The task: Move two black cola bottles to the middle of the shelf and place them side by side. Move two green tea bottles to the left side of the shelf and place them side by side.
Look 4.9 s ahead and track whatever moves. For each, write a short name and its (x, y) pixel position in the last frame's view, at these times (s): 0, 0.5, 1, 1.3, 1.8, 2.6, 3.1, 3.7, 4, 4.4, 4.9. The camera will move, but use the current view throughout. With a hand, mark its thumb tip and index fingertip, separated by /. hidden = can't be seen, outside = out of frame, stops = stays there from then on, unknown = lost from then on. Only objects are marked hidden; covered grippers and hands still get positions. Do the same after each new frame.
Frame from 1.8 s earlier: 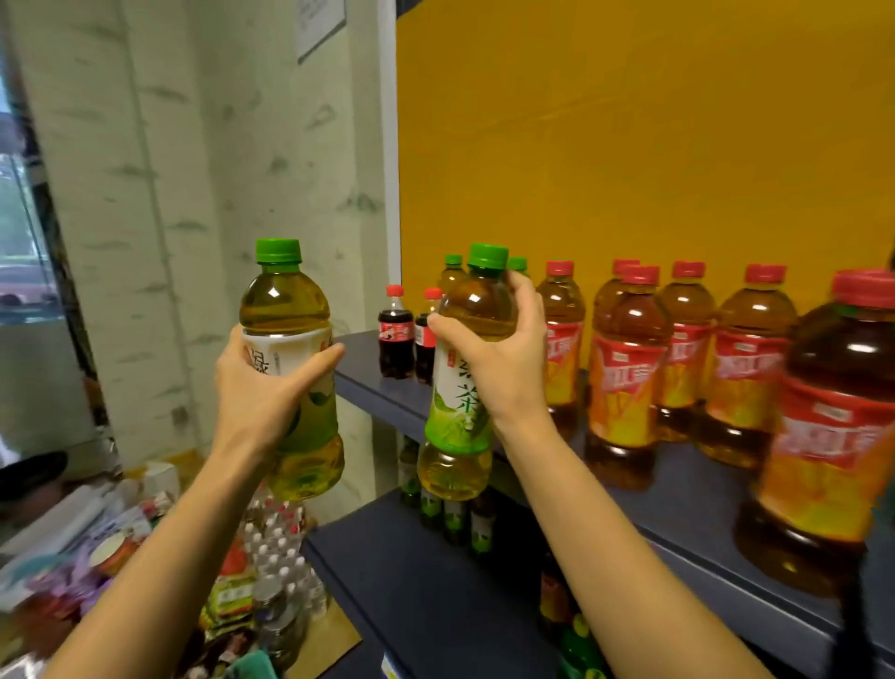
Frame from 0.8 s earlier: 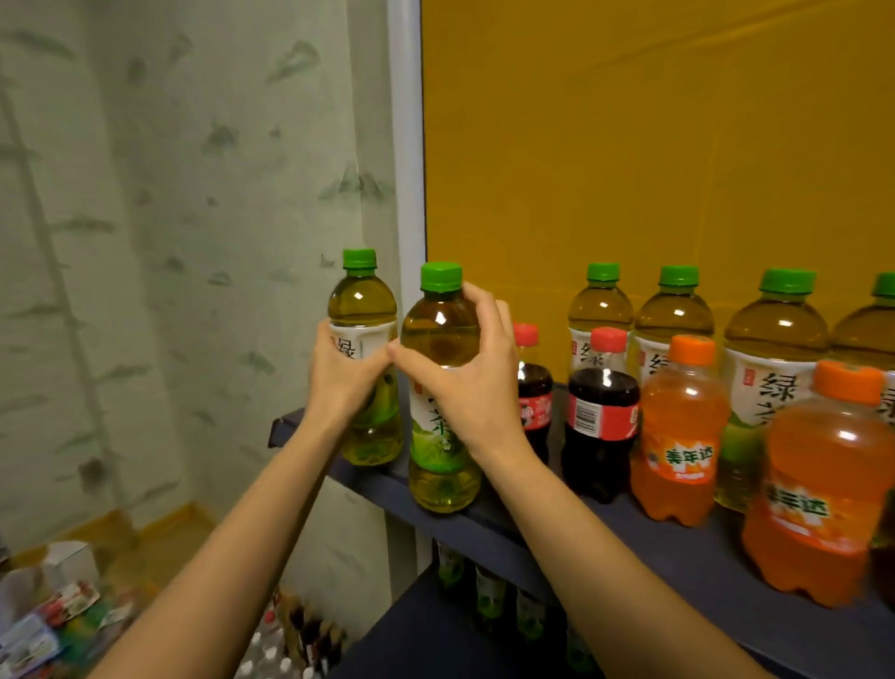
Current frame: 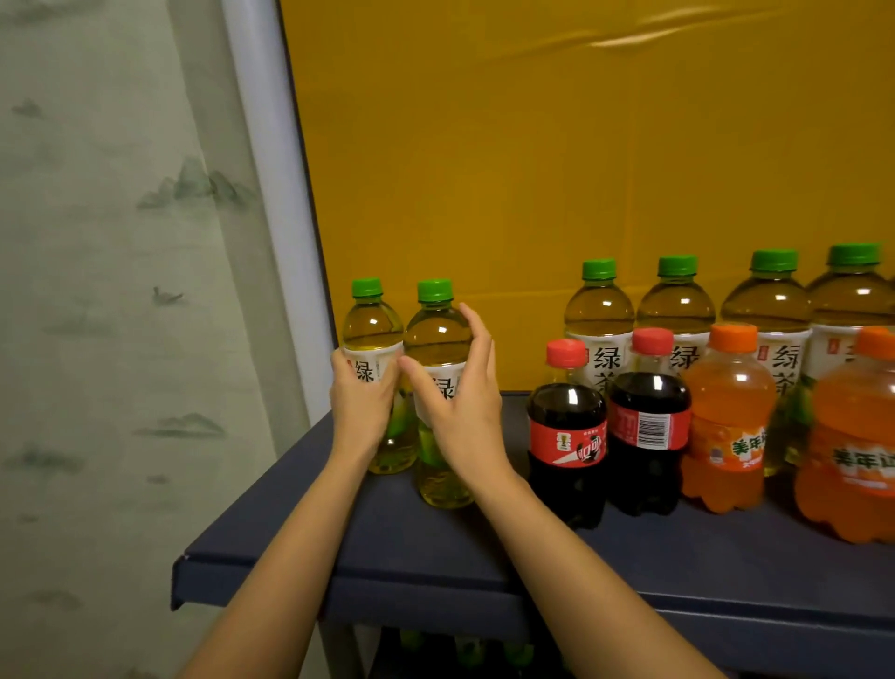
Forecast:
small cola bottle: (566, 434) (566, 434) (562, 432) (548, 434) (624, 445) outside outside outside outside outside outside
small cola bottle: (647, 421) (647, 421) (642, 422) (629, 426) (716, 445) outside hidden outside outside outside outside
left hand: (397, 352)/(371, 346) (429, 391)/(389, 352) (616, 461)/(551, 403) (595, 480)/(555, 418) (700, 500)/(633, 416) unknown
right hand: (399, 357)/(457, 298) (507, 373)/(520, 299) (605, 406)/(666, 317) (589, 451)/(627, 385) (670, 463)/(691, 410) unknown

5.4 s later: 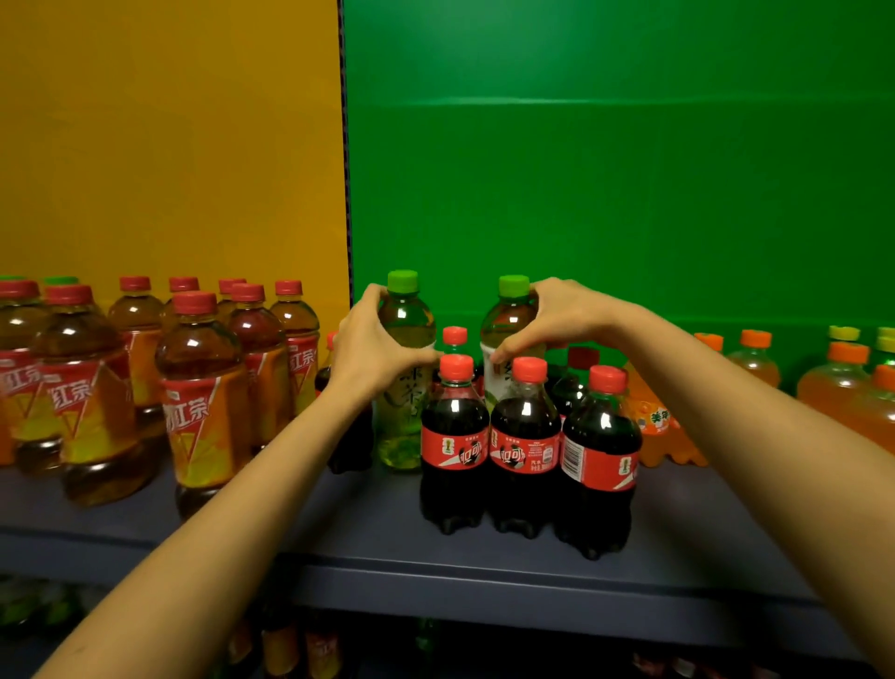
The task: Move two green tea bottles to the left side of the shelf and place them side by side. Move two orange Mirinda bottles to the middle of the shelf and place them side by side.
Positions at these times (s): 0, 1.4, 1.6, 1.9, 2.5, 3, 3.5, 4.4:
green tea bottle: (404, 371) outside outside outside outside outside outside outside
green tea bottle: (510, 350) (206, 362) (10, 389) outside outside outside outside outside
left hand: (445, 349)/(401, 296) outside outside outside outside outside outside outside
right hand: (488, 359)/(496, 330) (112, 287)/(192, 254) outside outside outside outside outside outside

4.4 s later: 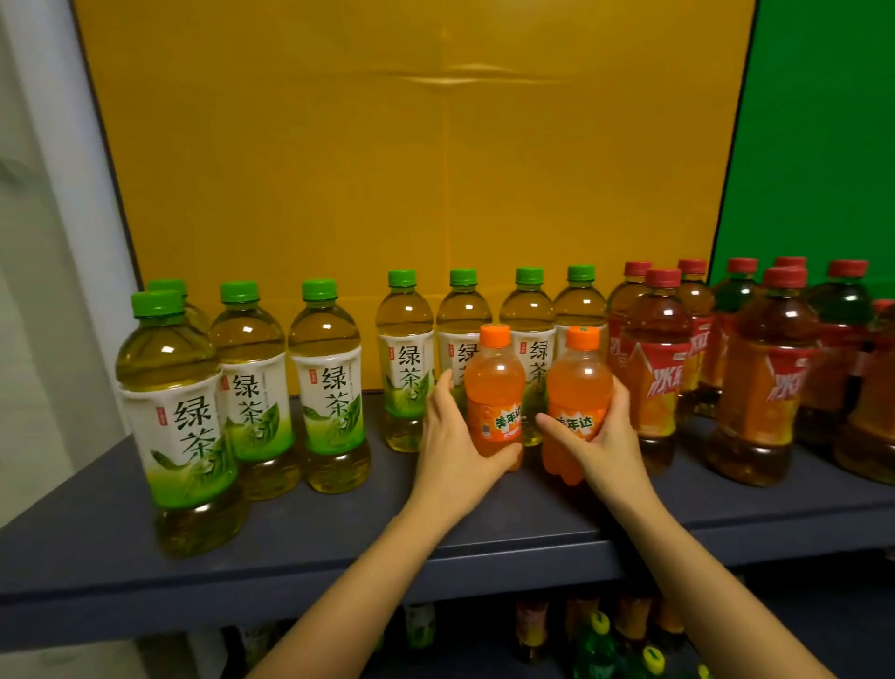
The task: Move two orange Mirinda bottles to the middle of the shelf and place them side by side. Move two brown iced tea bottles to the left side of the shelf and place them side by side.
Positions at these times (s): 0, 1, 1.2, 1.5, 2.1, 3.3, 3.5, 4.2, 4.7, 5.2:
orange Mirinda bottle: (495, 398) (678, 467) (868, 481) outside outside outside outside outside hidden hidden
orange Mirinda bottle: (578, 406) (864, 493) outside outside outside outside outside outside hidden hidden
red-capped iced tea bottle: (766, 378) (766, 378) (766, 378) (766, 378) (766, 378) (766, 378) (766, 378) (766, 378) (766, 378) (789, 376)
left hand: (523, 443)/(454, 362) (748, 479)/(711, 450) outside outside outside outside outside outside outside (837, 418)/(779, 390)
right hand: (532, 423)/(587, 367) (816, 507)/(806, 452) outside outside outside outside outside outside outside outside/(885, 355)

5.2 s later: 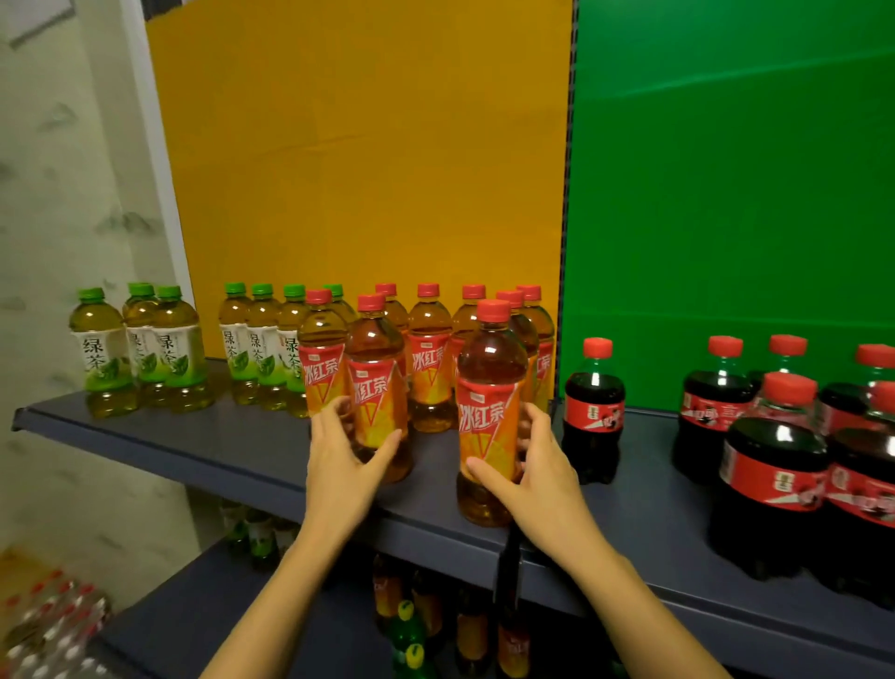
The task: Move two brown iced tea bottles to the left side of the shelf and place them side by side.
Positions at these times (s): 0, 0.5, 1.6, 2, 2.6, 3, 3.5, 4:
red-capped iced tea bottle: (376, 388) (381, 386) (363, 375) stops
red-capped iced tea bottle: (492, 413) (466, 401) (431, 381) (417, 376) stops
red-capped iced tea bottle: (520, 343) (520, 343) (510, 380) (511, 385) (505, 397) stops
left hand: (401, 433)/(353, 396) (412, 426)/(366, 399) (486, 423)/(483, 371) (478, 396)/(455, 352) (483, 383)/(448, 348) (479, 390)/(450, 351) (457, 392)/(464, 369) (437, 403)/(387, 359)
right hand: (461, 462)/(510, 393) (435, 446)/(494, 385) (486, 388)/(529, 347) (478, 408)/(527, 357) (533, 364)/(498, 363) (544, 351)/(503, 351) (536, 371)/(515, 358) (480, 429)/(521, 390)

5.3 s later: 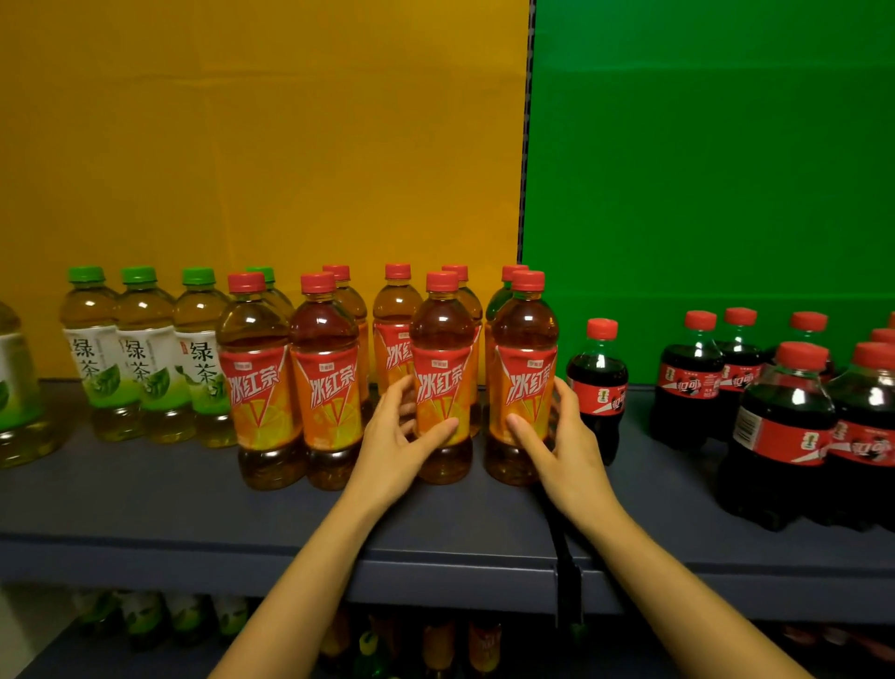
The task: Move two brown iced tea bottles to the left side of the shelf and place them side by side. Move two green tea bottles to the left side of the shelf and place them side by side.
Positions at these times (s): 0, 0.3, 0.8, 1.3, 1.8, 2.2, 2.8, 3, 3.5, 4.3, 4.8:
red-capped iced tea bottle: (260, 382) (260, 382) (260, 382) (260, 382) (260, 382) (260, 382) (260, 382) (260, 382) (209, 380) (280, 383) (329, 373)
red-capped iced tea bottle: (327, 382) (327, 382) (327, 382) (327, 382) (327, 382) (327, 382) (327, 382) (327, 382) (274, 381) (385, 375) (379, 373)
red-capped iced tea bottle: (348, 315) (348, 315) (348, 315) (334, 345) (340, 349) (350, 348) (350, 348) (351, 320) stops
red-capped iced tea bottle: (397, 343) (397, 343) (397, 343) (397, 343) (386, 346) (389, 346) (373, 295) stops
left hand: (456, 419)/(420, 367) (466, 421)/(432, 371) (425, 393)/(372, 359) (376, 389)/(325, 350) (363, 368)/(317, 341) (374, 370)/(323, 346) (381, 385)/(312, 350) (366, 421)/(357, 380) (215, 404)/(183, 377) (278, 434)/(271, 389) (334, 422)/(312, 377)
right hand: (506, 415)/(538, 367) (505, 416)/(534, 373) (514, 393)/(543, 340) (398, 238)/(394, 221) (392, 305)/(384, 262) (386, 307)/(392, 272) (359, 271)/(370, 234) (329, 257)/(328, 244) (229, 435)/(281, 364) (339, 407)/(404, 364) (359, 409)/(400, 351)

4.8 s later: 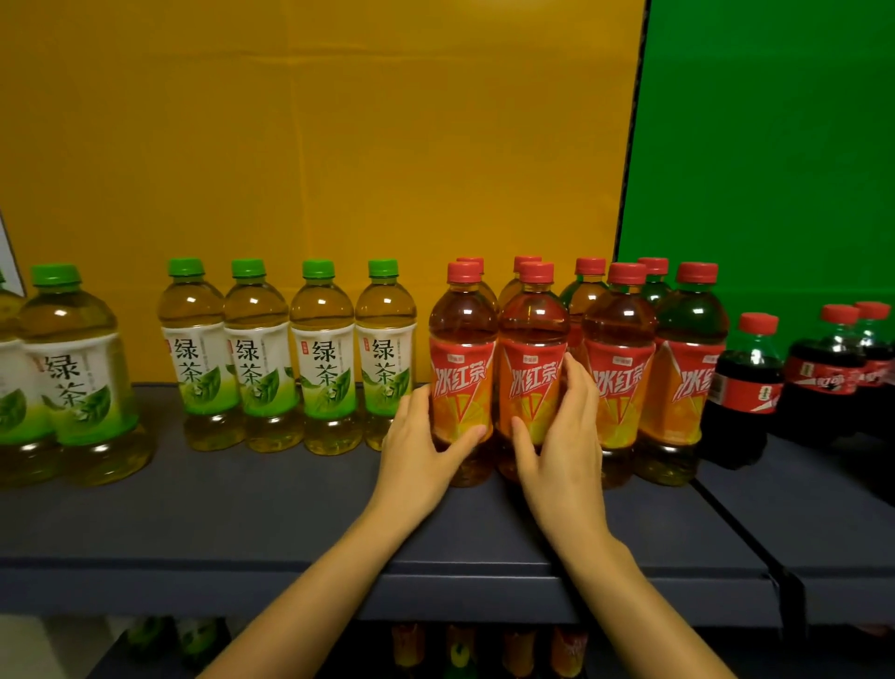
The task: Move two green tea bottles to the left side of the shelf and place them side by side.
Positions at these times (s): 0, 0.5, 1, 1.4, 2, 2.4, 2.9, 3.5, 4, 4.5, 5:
left hand: (484, 426)/(445, 378) (435, 402)/(405, 384) (349, 405)/(298, 356) (341, 398)/(298, 347) (337, 399)/(290, 345) (334, 401)/(300, 359) (329, 402)/(305, 358) (216, 382)/(157, 346) (229, 382)/(183, 364) (213, 384)/(165, 369) (223, 392)/(175, 374)
right hand: (515, 411)/(565, 349) (512, 407)/(548, 337) (355, 411)/(387, 334) (369, 406)/(418, 356) (367, 405)/(399, 351) (358, 419)/(402, 360) (313, 405)/(314, 370) (242, 397)/(283, 345) (237, 397)/(297, 349) (219, 402)/(284, 359) (216, 428)/(287, 373)

